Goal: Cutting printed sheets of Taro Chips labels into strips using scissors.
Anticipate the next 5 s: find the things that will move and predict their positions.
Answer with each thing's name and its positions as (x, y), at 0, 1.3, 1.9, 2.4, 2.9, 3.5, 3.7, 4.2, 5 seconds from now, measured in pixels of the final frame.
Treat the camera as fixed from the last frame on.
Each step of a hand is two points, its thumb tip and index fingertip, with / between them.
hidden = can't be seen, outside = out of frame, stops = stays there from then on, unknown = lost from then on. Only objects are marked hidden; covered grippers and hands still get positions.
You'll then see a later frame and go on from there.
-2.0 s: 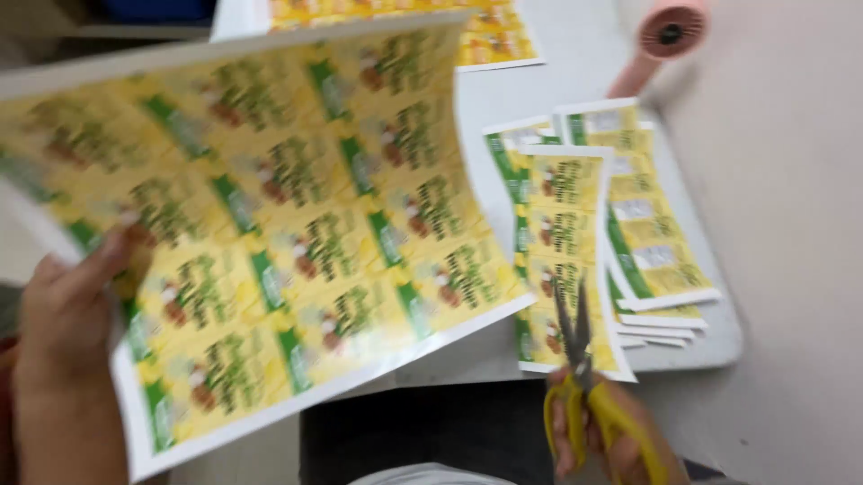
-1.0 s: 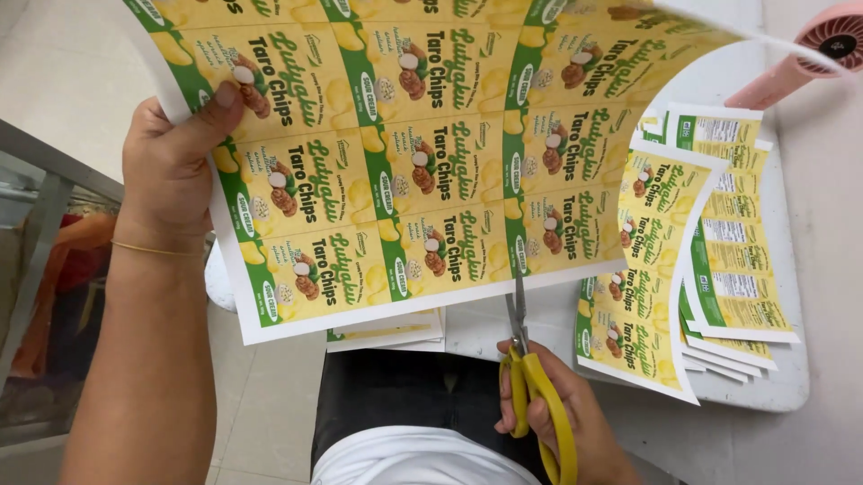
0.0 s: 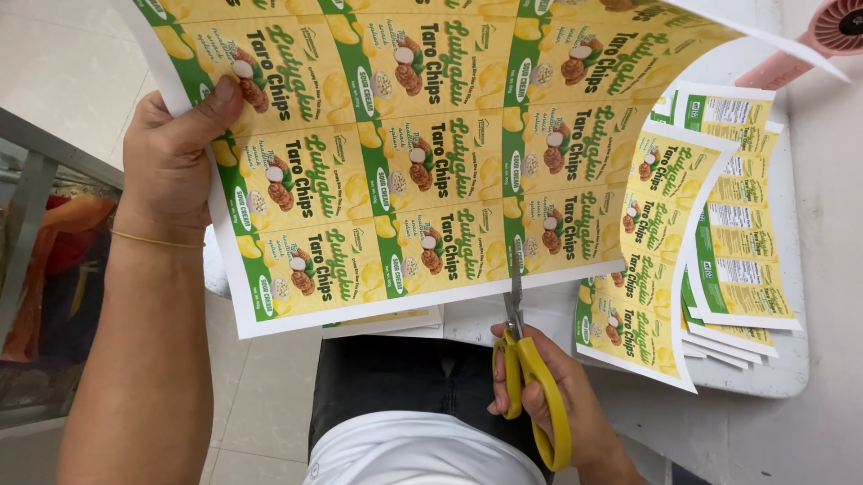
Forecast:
yellow-handled scissors: (516, 337) (514, 341) (514, 341) (517, 406) (521, 410) (526, 411) (529, 410) stops
Taro Chips label sheet: (411, 151) (414, 147) (417, 145) (436, 220) (435, 218) (442, 222) (446, 230) stops
left hand: (233, 85)/(248, 82) (229, 88)/(246, 60) (234, 86)/(248, 63) (293, 189)/(302, 167) (294, 191)/(304, 172) (303, 193)/(310, 176) (306, 198)/(315, 184) stops
right hand: (526, 383)/(490, 329) (510, 374)/(490, 331) (506, 381)/(493, 332) (521, 440)/(491, 397) (522, 444)/(497, 404) (529, 445)/(501, 404) (531, 434)/(504, 413) (528, 432)/(503, 407) (533, 432)/(502, 405)

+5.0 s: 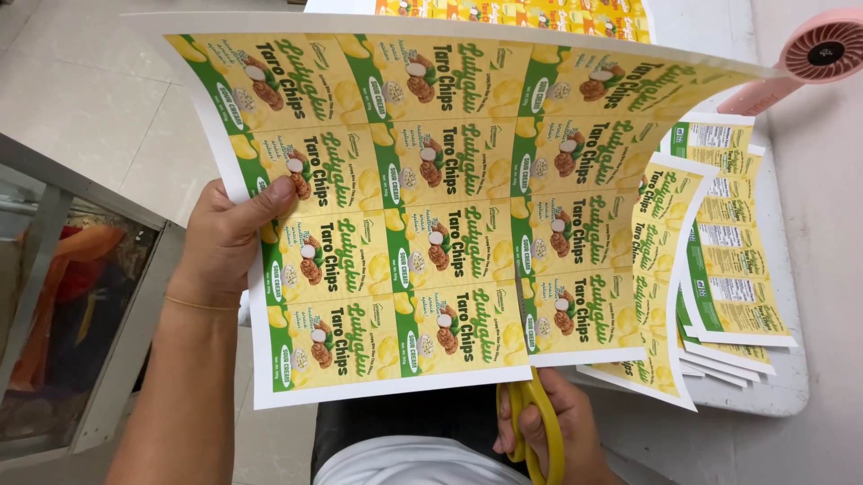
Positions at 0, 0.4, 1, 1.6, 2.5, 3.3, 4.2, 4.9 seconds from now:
yellow-handled scissors: (525, 388) (512, 354) (515, 344) (526, 350) (546, 366) (551, 361) (548, 360) (538, 359)
Taro Chips label sheet: (440, 209) (427, 171) (425, 163) (427, 168) (440, 190) (442, 197) (437, 196) (436, 204)
left hand: (288, 183)/(298, 161) (268, 154)/(276, 127) (255, 137)/(261, 110) (263, 140)/(269, 114) (292, 168)/(296, 153) (292, 173)/(297, 158) (288, 172)/(294, 154) (292, 175)/(303, 154)
right hand: (525, 406)/(495, 378) (510, 377)/(506, 327) (510, 364)/(510, 302) (509, 347)/(493, 306) (530, 359)/(508, 313) (507, 360)/(512, 309) (567, 353)/(514, 301) (509, 335)/(504, 294)

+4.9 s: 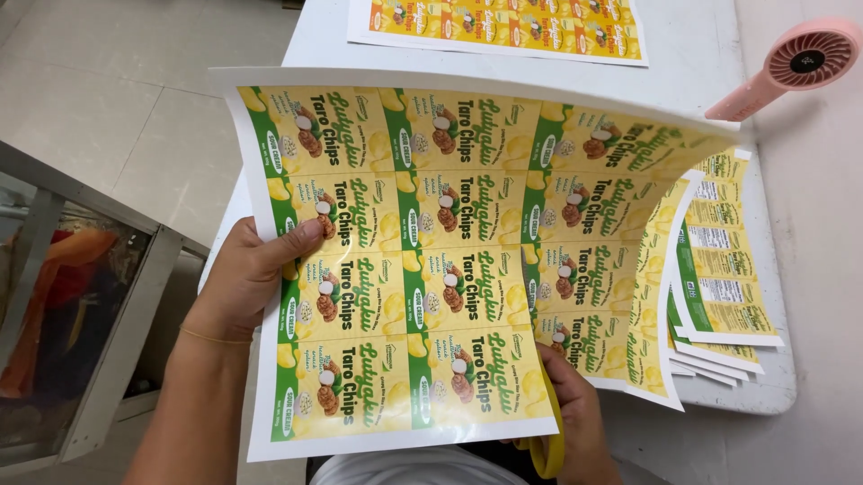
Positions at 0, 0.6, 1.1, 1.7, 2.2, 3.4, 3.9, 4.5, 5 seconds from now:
yellow-handled scissors: (554, 411) (560, 400) (554, 354) (553, 360) (551, 354) (546, 331) (544, 304) (564, 387) (574, 381)
Taro Chips label sheet: (448, 253) (450, 254) (440, 248) (440, 252) (437, 249) (437, 251) (439, 254) (474, 319) (481, 330)
left hand: (320, 228)/(330, 211) (322, 234)/(333, 212) (312, 230)/(325, 210) (312, 232)/(324, 214) (309, 231)/(324, 207) (306, 235)/(322, 212) (301, 238)/(320, 213) (367, 268)/(378, 280) (362, 292)/(379, 271)
right hand: (522, 384)/(517, 343) (536, 368)/(512, 336) (525, 326)/(505, 295) (515, 346)/(513, 300) (514, 333)/(503, 297) (509, 317)/(503, 272) (512, 287)/(498, 249) (530, 370)/(525, 331) (542, 360)/(534, 325)

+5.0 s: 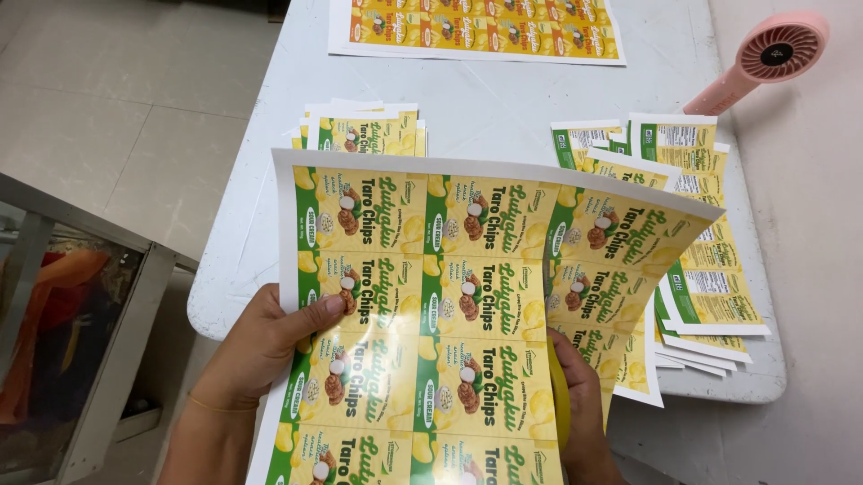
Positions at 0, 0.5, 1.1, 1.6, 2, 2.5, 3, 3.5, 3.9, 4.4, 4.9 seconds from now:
yellow-handled scissors: (558, 380) (560, 378) (561, 375) (563, 372) (564, 371) (574, 363) (570, 360) (575, 354) (576, 348) (620, 297) (796, 228)
Taro Chips label sheet: (464, 334) (468, 334) (468, 340) (471, 343) (471, 345) (475, 357) (471, 357) (470, 361) (468, 360) (457, 332) (454, 249)
Taro Chips label strip: hidden hidden hidden hidden hidden hidden hidden hidden hidden (640, 266) (606, 269)
left hand: (343, 302)/(362, 280) (347, 303)/(366, 283) (348, 309)/(369, 290) (351, 313)/(370, 296) (351, 314)/(371, 299) (356, 324)/(376, 309) (356, 326)/(374, 313) (358, 328)/(375, 312) (360, 329)/(378, 316) (390, 291)/(403, 279) (403, 210)/(403, 214)
right hand: (526, 361)/(518, 326) (524, 365)/(523, 322) (528, 362)/(527, 322) (523, 364)/(526, 319) (522, 370)/(528, 319) (534, 352)/(536, 309) (534, 350)/(534, 308) (538, 347)/(534, 307) (532, 351)/(540, 301) (580, 307)/(577, 273) (821, 234)/(740, 238)

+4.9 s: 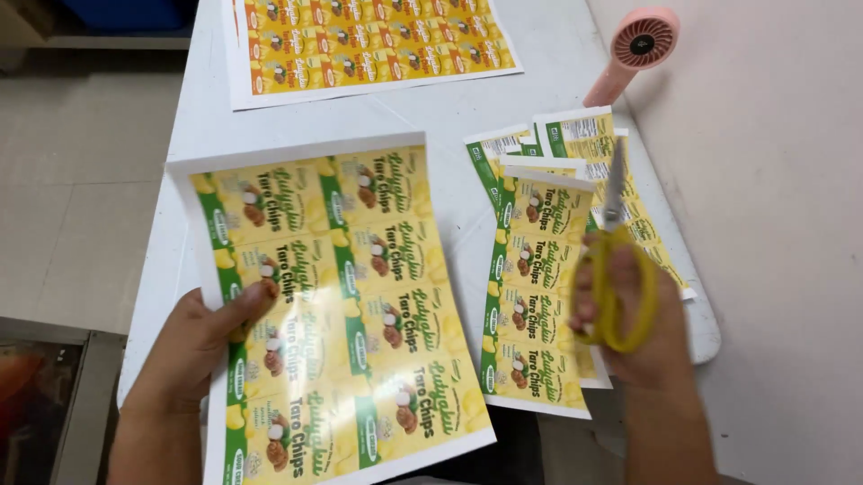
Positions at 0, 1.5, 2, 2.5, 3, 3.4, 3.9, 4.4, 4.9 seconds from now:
yellow-handled scissors: (611, 236) (372, 413) (363, 409) (368, 411) (377, 410) (380, 410) (391, 412) (386, 411) (374, 399)
Taro Chips label sheet: (330, 310) (263, 249) (265, 252) (268, 251) (272, 251) (276, 248) (286, 243) (302, 252) (285, 241)
left hand: (263, 288)/(272, 287) (153, 255)/(176, 227) (159, 259)/(180, 230) (160, 259)/(181, 231) (163, 257)/(184, 231) (165, 256)/(185, 229) (189, 258)/(197, 268) (201, 266)/(217, 245) (173, 257)/(190, 229)
right hand: (622, 242)/(579, 248) (374, 448)/(360, 406) (364, 448)/(352, 405) (369, 450)/(357, 407) (375, 451)/(368, 404) (376, 452)/(371, 404) (392, 445)/(379, 406) (383, 448)/(370, 403) (368, 443)/(358, 389)

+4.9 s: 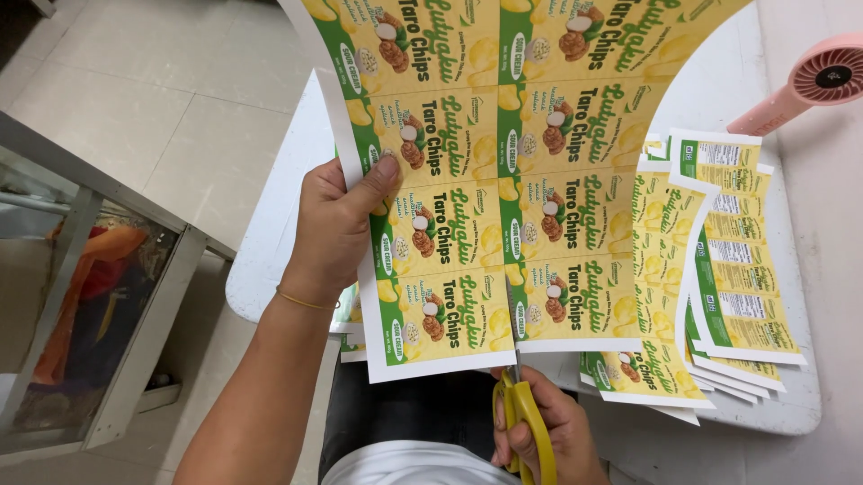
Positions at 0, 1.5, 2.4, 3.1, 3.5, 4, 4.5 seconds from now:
yellow-handled scissors: (516, 381) (534, 411) (535, 410) (543, 408) (548, 411) (551, 426) (554, 405)
Taro Chips label sheet: (500, 181) (516, 225) (518, 217) (520, 218) (519, 214) (528, 231) (521, 214)
left hand: (395, 163)/(407, 143) (424, 204)/(436, 186) (419, 202)/(388, 211) (454, 246)/(425, 193) (456, 249)/(426, 195) (465, 262)/(439, 207) (457, 247)/(429, 191)
right hand: (512, 426)/(491, 366) (540, 441)/(508, 397) (523, 434)/(540, 402) (539, 429)/(541, 360) (543, 422)/(525, 380) (542, 436)/(526, 392) (547, 414)/(534, 371)

